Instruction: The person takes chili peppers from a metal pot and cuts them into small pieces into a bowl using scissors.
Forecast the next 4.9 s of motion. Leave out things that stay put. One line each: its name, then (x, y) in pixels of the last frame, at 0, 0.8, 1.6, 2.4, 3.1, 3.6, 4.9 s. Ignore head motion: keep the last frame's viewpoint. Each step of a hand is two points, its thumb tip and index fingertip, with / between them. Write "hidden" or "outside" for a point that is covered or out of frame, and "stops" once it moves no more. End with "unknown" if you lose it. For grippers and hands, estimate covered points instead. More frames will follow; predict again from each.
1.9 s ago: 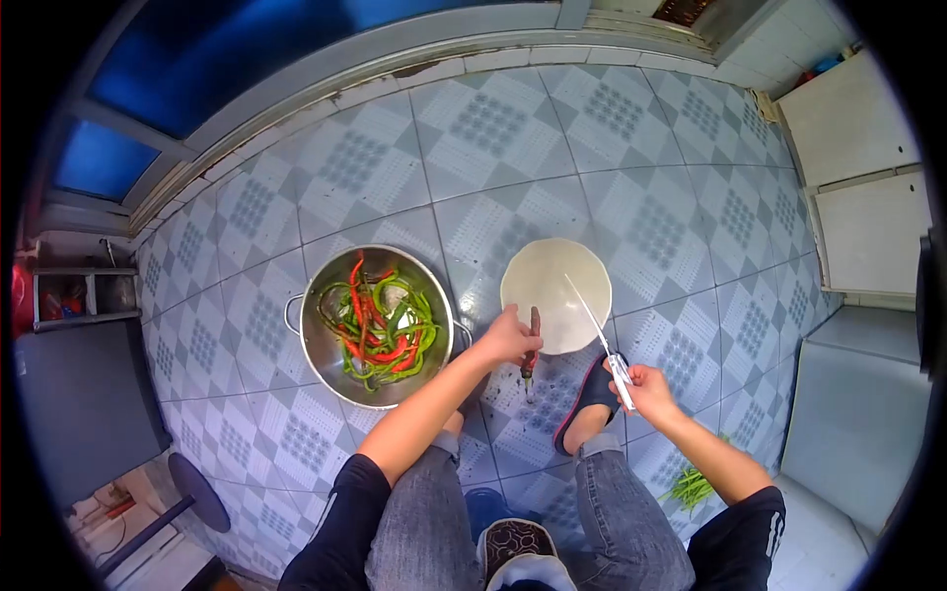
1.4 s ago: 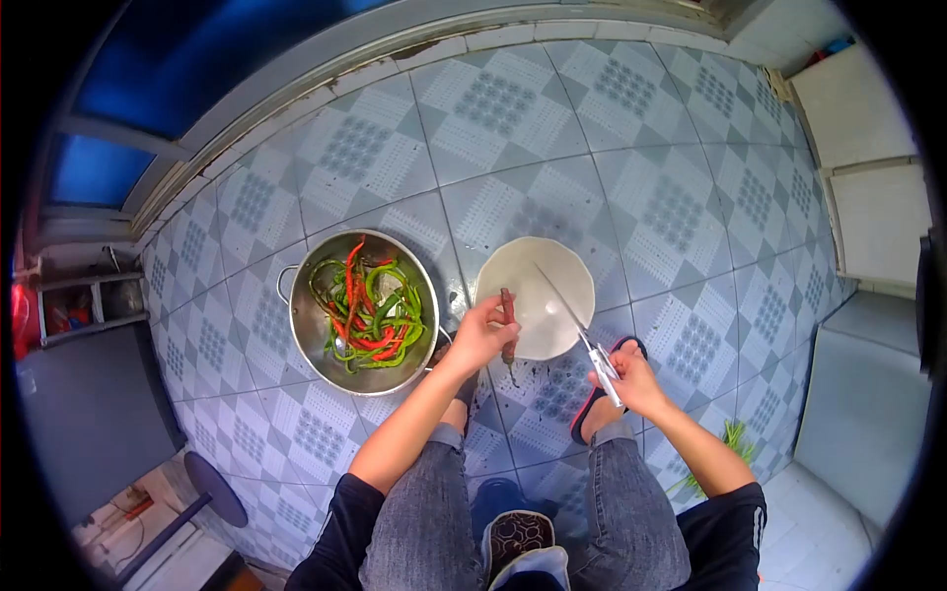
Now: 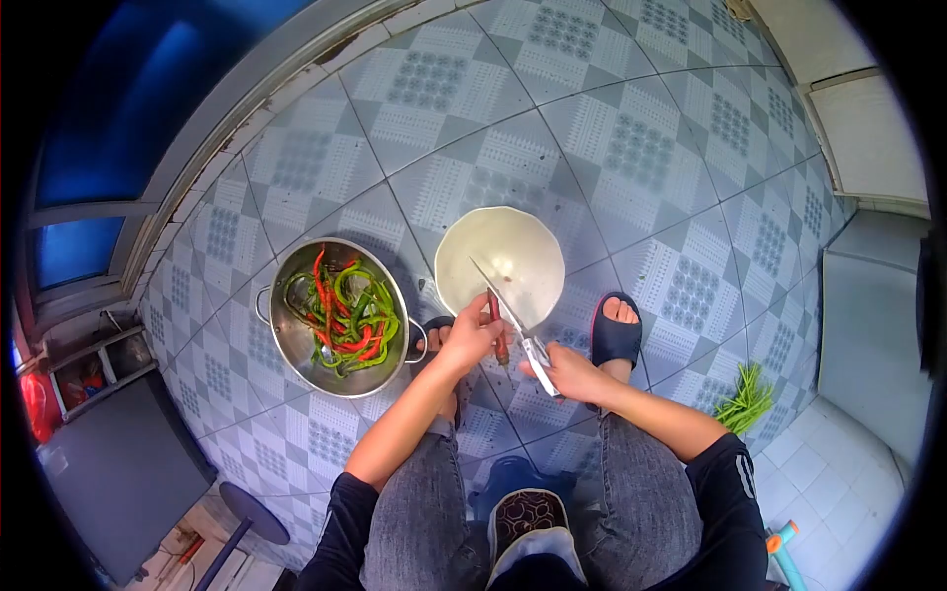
white-handled scissors: (522, 334) (519, 333) (522, 330) (517, 330) (523, 329) (540, 328) (546, 333)
dark red chili pepper: (499, 328) (503, 314) (503, 311) (498, 307) (500, 297) (490, 296) (490, 315)
left hand: (500, 321)/(499, 290) (503, 305)/(505, 285) (501, 296)/(506, 278) (495, 292)/(502, 280) (506, 303)/(508, 277) (491, 304)/(496, 275) (485, 322)/(507, 294)
right hand: (518, 365)/(548, 361) (512, 362)/(542, 356) (516, 358)/(546, 358) (515, 362)/(552, 352) (521, 354)/(549, 361) (535, 352)/(549, 355) (553, 355)/(567, 368)

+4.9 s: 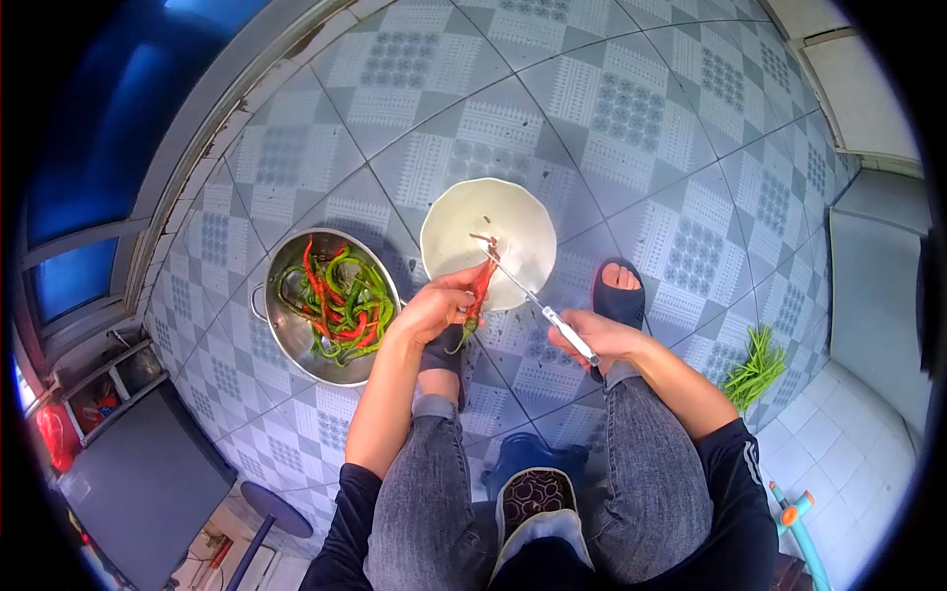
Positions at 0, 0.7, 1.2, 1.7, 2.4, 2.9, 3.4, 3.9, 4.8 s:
left hand: (474, 299)/(496, 268) (468, 291)/(485, 267) (470, 283)/(483, 264) (476, 283)/(492, 264) stops

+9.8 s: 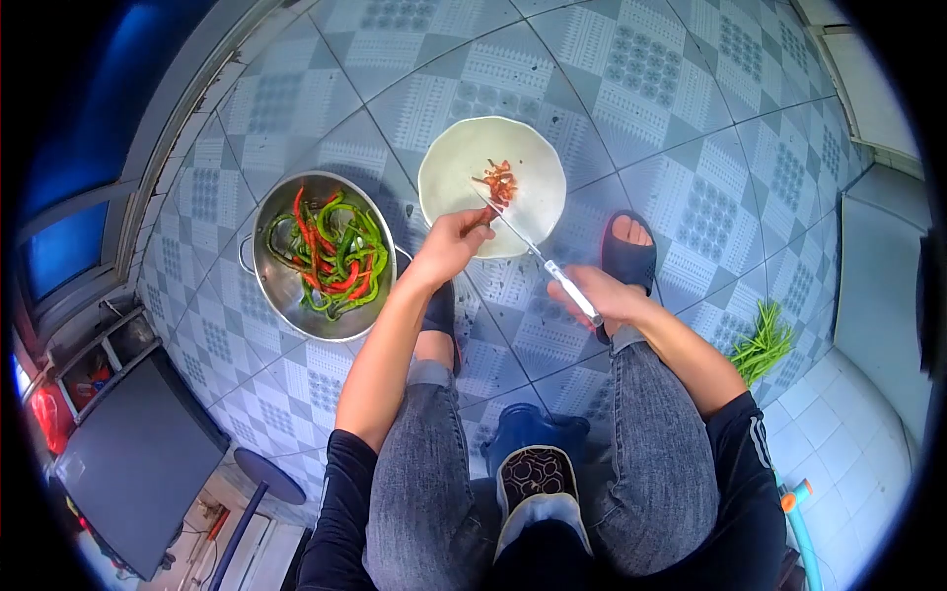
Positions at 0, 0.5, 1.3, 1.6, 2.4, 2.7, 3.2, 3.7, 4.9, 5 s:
white-handled scissors: (543, 260) (544, 263) (542, 262) (545, 263) (540, 251) (520, 218) (524, 245) (527, 248) (531, 262) (529, 259)
dark red chili pepper: (485, 217) (483, 218) (490, 223) (484, 214) (487, 208) (469, 190) (476, 576) (443, 590) (472, 220) (471, 219)
left hand: (487, 224)/(494, 209) (477, 214)/(489, 208) (485, 224)/(495, 218) (477, 216)/(492, 210) (481, 209)/(491, 205) (463, 193)/(473, 186) (417, 538)/(515, 516) (396, 582)/(497, 564) (465, 224)/(473, 214) (466, 222)/(474, 214)
right hand: (547, 284)/(568, 300) (553, 296)/(560, 295) (547, 285)/(568, 300) (551, 291)/(566, 298) (545, 270)/(562, 291) (524, 233)/(541, 259) (531, 274)/(546, 283) (536, 275)/(551, 283) (536, 304)/(551, 283) (535, 298)/(549, 285)

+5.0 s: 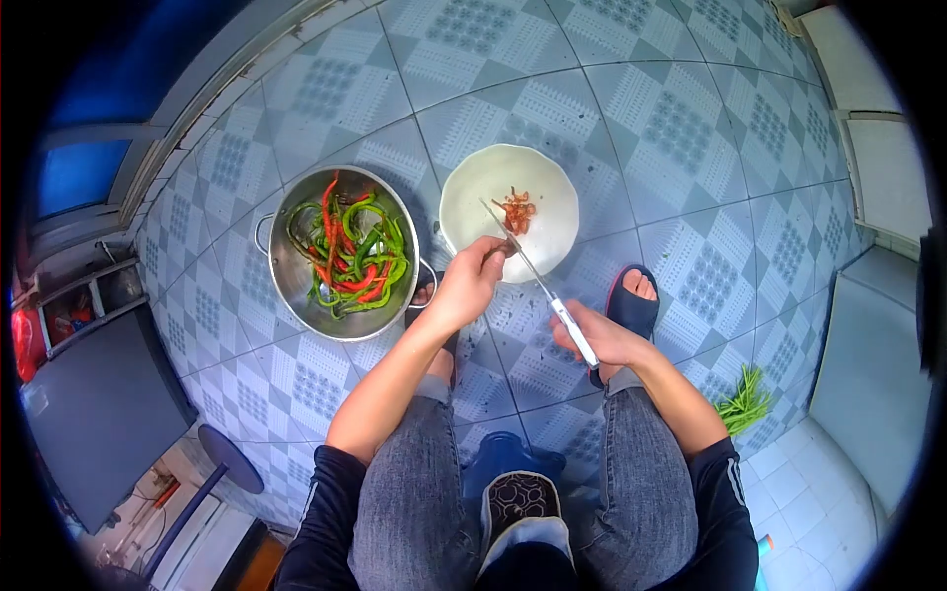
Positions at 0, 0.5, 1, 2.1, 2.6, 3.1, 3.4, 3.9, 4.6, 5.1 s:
dark red chili pepper: (506, 248) (502, 236) (504, 242) (506, 240) (506, 237) (497, 231) (505, 241) stops
right hand: (551, 333)/(561, 322) (555, 325)/(559, 326) (550, 318)/(559, 328) (550, 314)/(558, 326) (545, 320)/(549, 321) stops

